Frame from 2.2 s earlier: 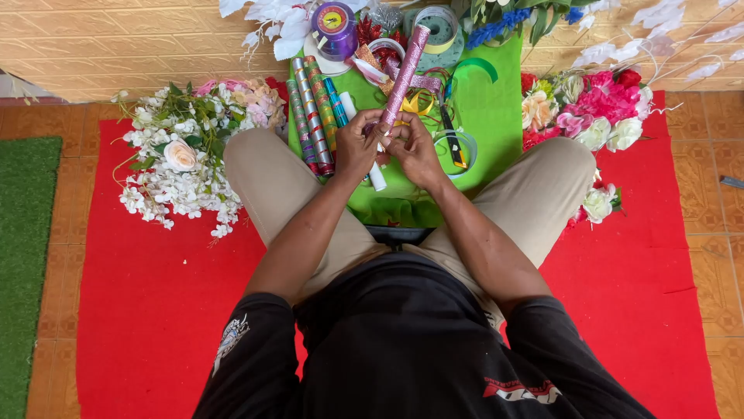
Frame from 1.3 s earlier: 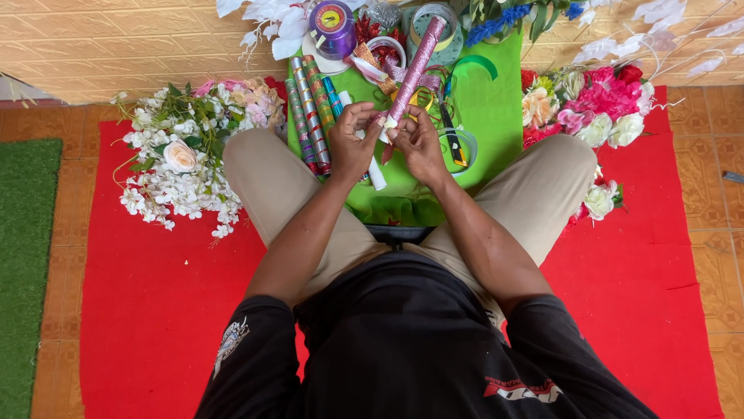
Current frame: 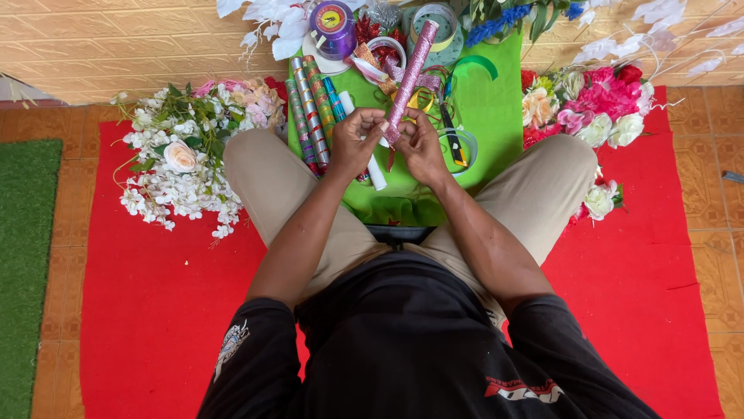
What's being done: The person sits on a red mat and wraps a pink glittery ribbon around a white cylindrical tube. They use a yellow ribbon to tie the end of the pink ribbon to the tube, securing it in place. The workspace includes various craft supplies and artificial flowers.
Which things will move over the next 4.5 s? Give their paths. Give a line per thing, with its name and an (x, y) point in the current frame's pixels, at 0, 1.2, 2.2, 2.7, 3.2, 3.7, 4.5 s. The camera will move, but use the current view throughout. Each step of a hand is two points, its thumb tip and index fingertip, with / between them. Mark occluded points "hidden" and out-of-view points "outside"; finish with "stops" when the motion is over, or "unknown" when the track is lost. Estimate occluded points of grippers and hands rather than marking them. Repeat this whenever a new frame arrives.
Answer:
pink glitter-wrapped tube: (410, 80) (382, 77) (374, 77) (376, 79) (374, 78) (368, 76) (347, 75)
copper glitter ribbon strip: (391, 158) (394, 153) (389, 151) (384, 151) (386, 153) (396, 143) (392, 141)
left hand: (383, 124)/(381, 114) (377, 119)/(379, 103) (367, 115)/(375, 102) (374, 117)/(378, 103) (376, 118)/(376, 101) (368, 114)/(374, 103) (360, 109)/(360, 97)
right hand: (389, 136)/(397, 111) (384, 138)/(391, 123) (386, 135)/(384, 135) (387, 136)/(381, 128) (386, 137)/(382, 138) (394, 125)/(394, 128) (394, 124)/(395, 126)

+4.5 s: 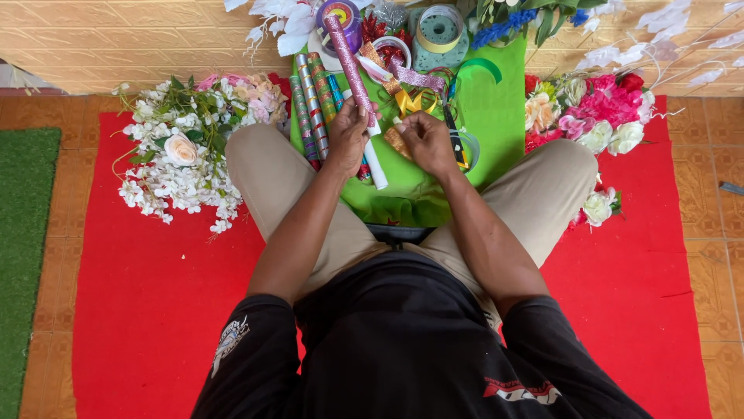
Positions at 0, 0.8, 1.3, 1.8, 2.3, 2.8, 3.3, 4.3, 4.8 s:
pink glitter-wrapped tube: (352, 74) (352, 75) (346, 71) (363, 82) (361, 86) (364, 87) (360, 90) (355, 91) (361, 91)
copper glitter ribbon strip: (398, 142) (395, 172) stops
left hand: (364, 109)/(364, 97) (364, 109)/(363, 97) (365, 108)/(361, 93) (383, 119)/(376, 102) (390, 126)/(381, 108) (380, 114)/(384, 108) (380, 117)/(376, 108) (384, 121)/(365, 97) (388, 125)/(370, 96)
right hand: (398, 125)/(399, 127) (407, 129)/(404, 125) (395, 149)/(389, 148) (385, 141)/(390, 129) (387, 139)/(389, 133) (394, 134)/(394, 133) (399, 133)/(398, 131) (397, 132)/(398, 131) (402, 129)/(402, 129)

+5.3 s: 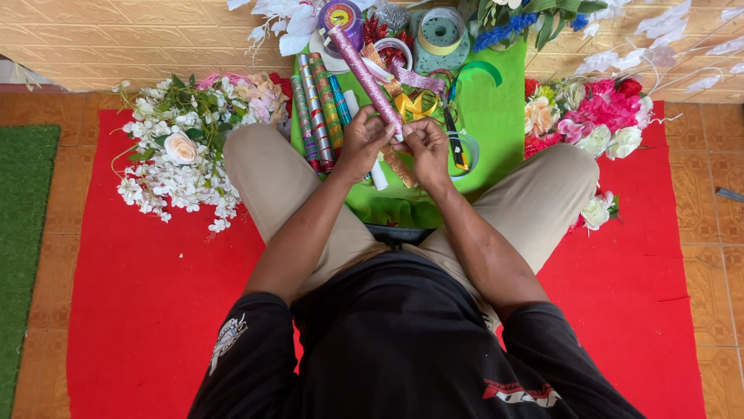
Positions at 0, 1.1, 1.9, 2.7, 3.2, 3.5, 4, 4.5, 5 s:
pink glitter-wrapped tube: (369, 84) (341, 64) (355, 68) (366, 72) (363, 73) (363, 73) (370, 74) (355, 70) (371, 69)
copper glitter ribbon strip: (399, 166) (388, 155) (400, 128) (400, 130) stops
left hand: (396, 128)/(389, 109) (366, 109)/(363, 99) (372, 113)/(371, 104) (383, 117)/(381, 107) (378, 117)/(376, 109) (379, 115)/(378, 106) (383, 118)/(384, 108) (377, 114)/(374, 104) (383, 118)/(384, 105)
right hand: (408, 128)/(405, 127) (394, 165)/(398, 161) (413, 127)/(404, 121) (405, 131)/(408, 107) (415, 121)/(410, 113) (409, 123)/(405, 117) (415, 122)/(411, 122) (430, 113)/(425, 112) (407, 125)/(403, 123)

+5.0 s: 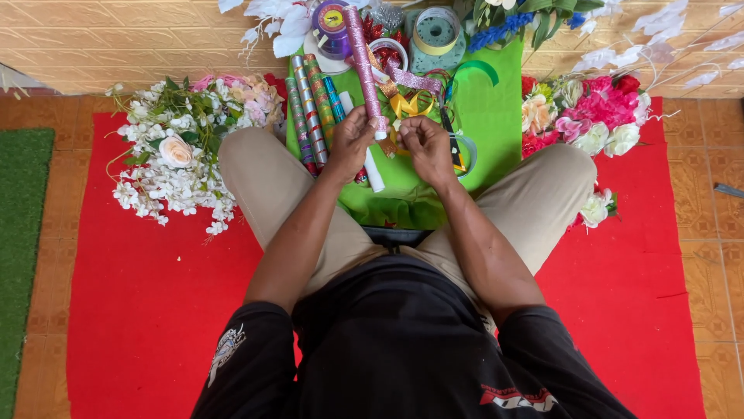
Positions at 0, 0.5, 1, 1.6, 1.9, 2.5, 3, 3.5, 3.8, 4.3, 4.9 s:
pink glitter-wrapped tube: (365, 72) (380, 74) (388, 79) (391, 85) (392, 86) (390, 86) (391, 87) stops
copper glitter ribbon strip: (392, 140) (393, 146) (371, 114) stops
left hand: (378, 121)/(378, 108) (377, 122)/(386, 108) (382, 129)/(392, 116) (385, 135)/(395, 122) (386, 136)/(396, 123) (384, 134)/(393, 123) (385, 136)/(395, 124) (385, 136)/(395, 125) (384, 137)/(394, 125) (385, 140)/(397, 126) (389, 142)/(397, 128)
right hand: (403, 128)/(399, 126) (400, 134)/(396, 131) (397, 140)/(394, 137) (399, 143)/(394, 140) (399, 143)/(394, 140) (402, 141)/(398, 142) stops

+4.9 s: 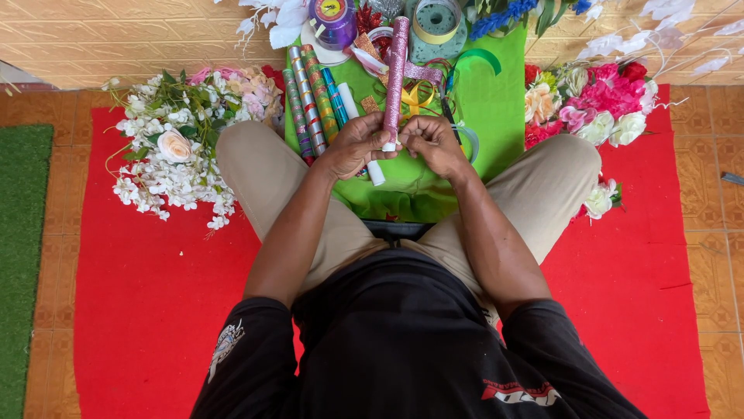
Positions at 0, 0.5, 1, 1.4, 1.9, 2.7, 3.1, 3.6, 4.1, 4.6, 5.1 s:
pink glitter-wrapped tube: (395, 83) (394, 85) (392, 83) (377, 71) (322, 56) (360, 61) (355, 64) (360, 69) (363, 69) (361, 67) (359, 63)
copper glitter ribbon strip: (371, 106) (371, 106) (371, 106) (371, 106) (376, 121) (406, 106) (402, 110) (392, 141) (394, 141) (397, 137) (404, 128)
left hand: (390, 134)/(398, 120) (395, 138)/(404, 122) (393, 136)/(401, 121) (386, 128)/(390, 107) (352, 100)/(350, 87) (374, 115)/(377, 94) (379, 117)/(377, 93) (385, 119)/(383, 97) (386, 120)/(383, 99) (388, 122)/(385, 99) (381, 118)/(379, 96)
right hand: (400, 138)/(401, 140) (398, 142)/(398, 145) (398, 141)/(398, 143) (401, 131)/(400, 133) (383, 128)/(385, 120) (406, 112)/(411, 97) (401, 120)/(398, 115) (383, 133)/(385, 122) (384, 134)/(388, 125) (383, 135)/(388, 125) (400, 115)/(399, 117)

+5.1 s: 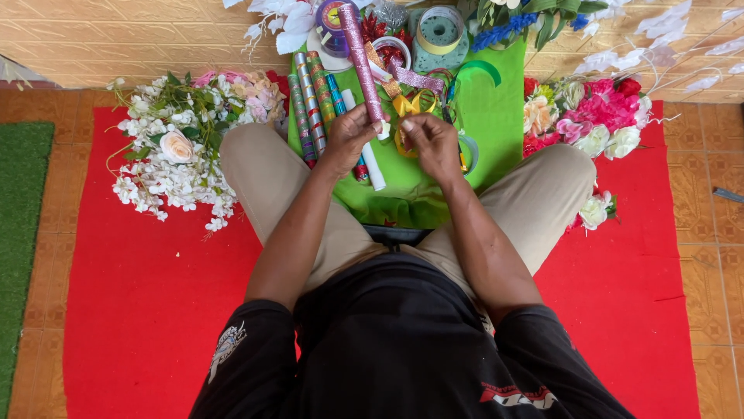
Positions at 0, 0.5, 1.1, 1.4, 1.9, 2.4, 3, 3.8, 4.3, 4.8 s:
pink glitter-wrapped tube: (364, 71) (371, 74) (371, 74) (374, 75) (383, 82) (385, 84) (386, 86) (362, 79) (356, 86) (357, 86)
copper glitter ribbon strip: (407, 135) (410, 123) (408, 127) (406, 130) (397, 141) (397, 139) (393, 142) hidden hidden hidden
left hand: (384, 125)/(383, 104) (385, 127)/(385, 106) (383, 127)/(383, 106) (385, 128)/(386, 108) (388, 134)/(391, 112) (388, 136)/(393, 114) (389, 136)/(394, 117) (383, 129)/(380, 105) stops
right hand: (403, 122)/(401, 124) (413, 127)/(411, 111) (414, 119)/(413, 118) (410, 125)/(410, 118) (397, 137)/(395, 131) (395, 138)/(394, 134) (393, 140)/(391, 136) (388, 139)/(380, 133) (381, 141)/(381, 130) (380, 142)/(383, 128)

